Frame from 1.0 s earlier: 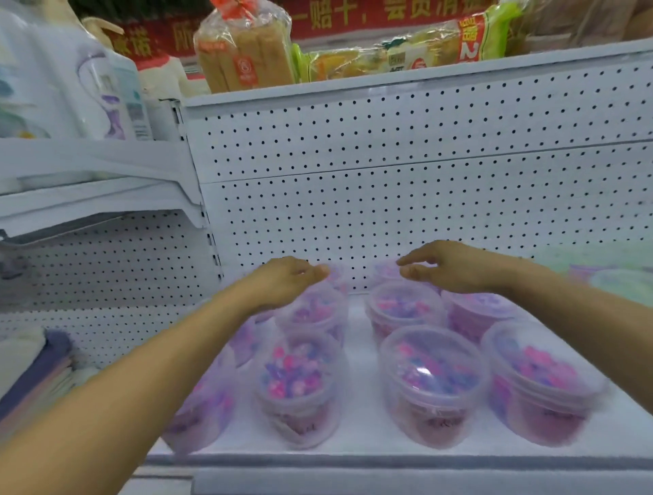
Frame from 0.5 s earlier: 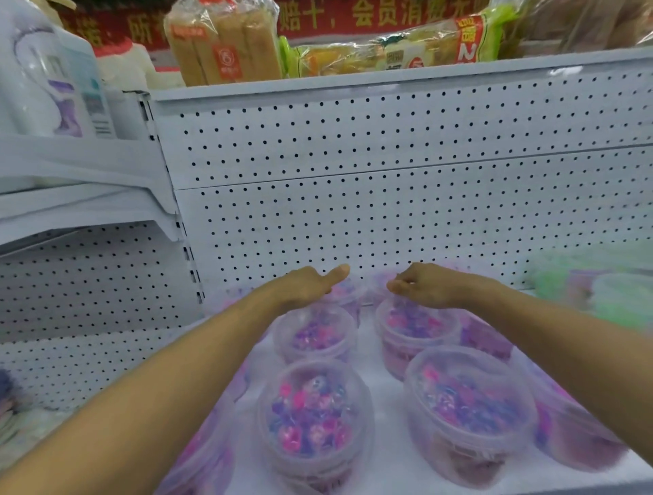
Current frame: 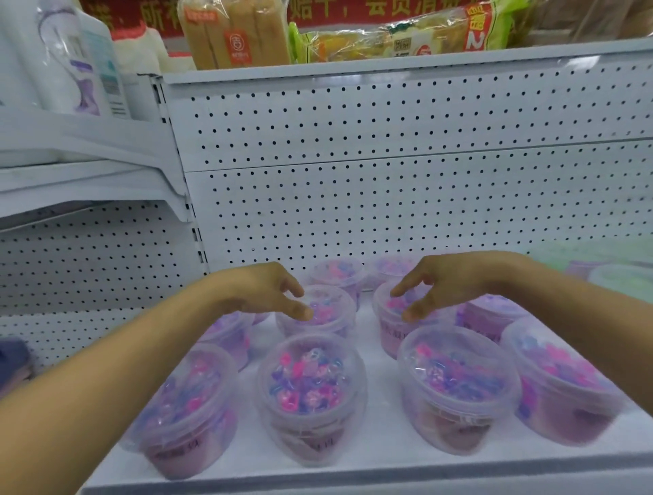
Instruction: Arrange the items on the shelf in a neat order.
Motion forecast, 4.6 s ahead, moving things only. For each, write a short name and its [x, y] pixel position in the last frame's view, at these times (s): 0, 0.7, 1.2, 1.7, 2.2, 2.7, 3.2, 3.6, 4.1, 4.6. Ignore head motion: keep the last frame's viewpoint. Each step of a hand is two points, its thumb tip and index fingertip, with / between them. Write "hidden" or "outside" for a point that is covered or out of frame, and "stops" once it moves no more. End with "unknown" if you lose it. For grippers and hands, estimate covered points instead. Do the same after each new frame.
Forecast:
clear tub of pink and purple laundry pods: [184, 413] [184, 413] [184, 413] [184, 413] [184, 413] [184, 413] [184, 413] [184, 413] [215, 413] [240, 412]
clear tub of pink and purple laundry pods: [311, 396] [311, 396] [320, 396] [352, 394] [347, 394] [347, 394] [347, 394] [347, 394] [338, 405] [341, 405]
clear tub of pink and purple laundry pods: [457, 388] [457, 388] [449, 401] [448, 393] [454, 390] stops
clear tub of pink and purple laundry pods: [319, 314] [340, 317] [333, 316] [333, 316] [333, 316] [333, 316] [322, 315] [317, 315] [334, 321] [334, 321]
clear tub of pink and purple laundry pods: [227, 337] [227, 337] [227, 337] [227, 337] [227, 337] [227, 337] [216, 333] [250, 341] [241, 346] [241, 346]
clear tub of pink and purple laundry pods: [241, 287] [241, 287] [241, 287] [241, 287] [241, 287] [265, 292] stops
left hand: [313, 314]/[304, 293] [341, 315]/[327, 288] [326, 439]/[323, 328] [382, 427]/[340, 323] [232, 254]/[229, 268] [278, 256]/[267, 277] [234, 301]/[209, 317] [257, 300]/[248, 303] [224, 409]/[205, 352] [255, 387]/[222, 333]
right hand: [402, 319]/[388, 293] [397, 323]/[388, 296] [426, 419]/[394, 340] [431, 420]/[408, 351] [320, 281]/[323, 269] [312, 285]/[318, 283] [319, 320]/[316, 308] [320, 323]/[319, 309] [326, 434]/[304, 370] [361, 444]/[339, 369]

